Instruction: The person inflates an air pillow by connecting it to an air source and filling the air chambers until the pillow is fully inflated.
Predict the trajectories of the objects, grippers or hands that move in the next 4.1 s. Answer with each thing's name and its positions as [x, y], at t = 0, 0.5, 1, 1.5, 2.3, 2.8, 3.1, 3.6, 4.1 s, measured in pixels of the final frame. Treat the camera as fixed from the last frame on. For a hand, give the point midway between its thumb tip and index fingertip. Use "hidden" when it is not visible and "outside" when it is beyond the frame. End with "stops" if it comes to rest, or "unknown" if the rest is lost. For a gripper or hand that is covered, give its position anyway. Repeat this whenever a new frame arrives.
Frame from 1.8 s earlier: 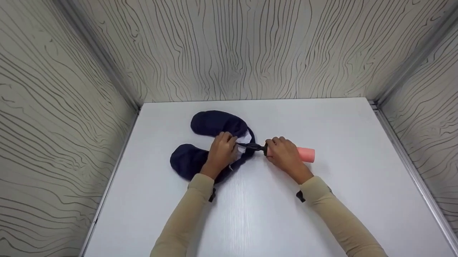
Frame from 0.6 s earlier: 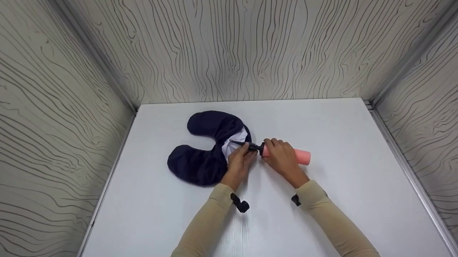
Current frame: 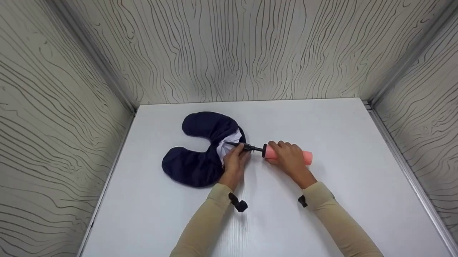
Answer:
navy U-shaped inflatable neck pillow: [212, 150] [205, 151] [208, 152] [207, 153] [204, 153] [204, 154] [204, 154] [203, 154] [200, 154]
pink hand air pump with black nozzle: [273, 152] [288, 151] [274, 154] [260, 152] [276, 150] [265, 152] [257, 150] [262, 151] [283, 150]
left hand: [248, 151] [240, 149] [244, 151] [244, 151] [240, 150] [241, 152] [241, 151] [240, 152] [236, 151]
right hand: [273, 158] [290, 157] [275, 159] [262, 157] [283, 157] [272, 157] [264, 156] [270, 157] [289, 156]

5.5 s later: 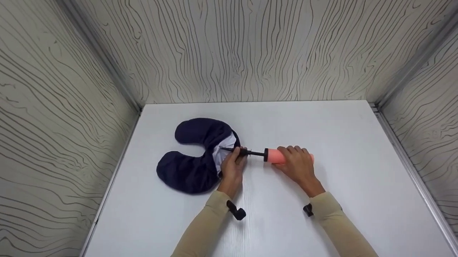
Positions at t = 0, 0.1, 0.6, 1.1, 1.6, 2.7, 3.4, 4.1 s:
pink hand air pump with black nozzle: [274, 156] [278, 156] [272, 157] [260, 153] [273, 155] [263, 153] [286, 154] [264, 151]
right hand: [281, 163] [284, 163] [278, 163] [266, 159] [280, 162] [270, 159] [293, 160] [271, 156]

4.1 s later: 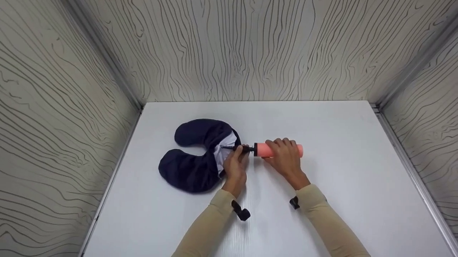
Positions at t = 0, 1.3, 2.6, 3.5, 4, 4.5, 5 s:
pink hand air pump with black nozzle: [264, 150] [266, 152] [272, 152] [277, 151] [274, 151] [264, 151] [281, 153]
right hand: [271, 156] [273, 156] [279, 157] [284, 157] [280, 157] [271, 157] [286, 158]

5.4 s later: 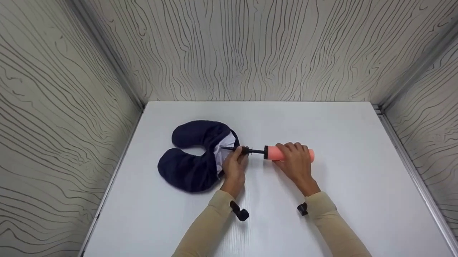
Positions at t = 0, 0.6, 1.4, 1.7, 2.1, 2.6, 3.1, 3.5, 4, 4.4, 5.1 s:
pink hand air pump with black nozzle: [274, 153] [266, 151] [271, 150] [264, 150] [272, 153] [277, 153] [262, 151] [270, 154] [280, 155] [265, 153] [279, 155]
right hand: [280, 158] [273, 157] [277, 156] [271, 156] [278, 159] [282, 160] [268, 158] [277, 161] [285, 161] [271, 158] [285, 161]

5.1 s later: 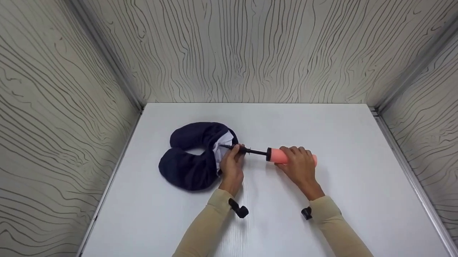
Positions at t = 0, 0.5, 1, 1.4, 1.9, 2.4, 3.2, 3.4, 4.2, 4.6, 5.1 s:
pink hand air pump with black nozzle: [277, 156] [273, 154] [264, 152] [278, 154] [267, 153] [266, 153] [270, 155] [264, 153] [283, 154] [270, 152] [260, 150]
right hand: [283, 162] [279, 160] [271, 159] [284, 160] [274, 158] [273, 158] [276, 160] [270, 158] [288, 160] [276, 157] [268, 156]

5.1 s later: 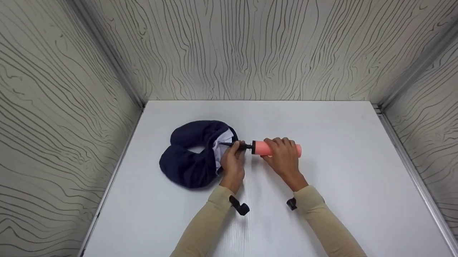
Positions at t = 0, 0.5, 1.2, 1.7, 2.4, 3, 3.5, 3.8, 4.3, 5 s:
pink hand air pump with black nozzle: [262, 148] [289, 151] [263, 147] [273, 149] [272, 148] [277, 149] [283, 149] [270, 149] [277, 151] [278, 150]
right hand: [270, 154] [294, 157] [270, 152] [281, 154] [278, 153] [284, 154] [289, 154] [276, 154] [283, 156] [285, 155]

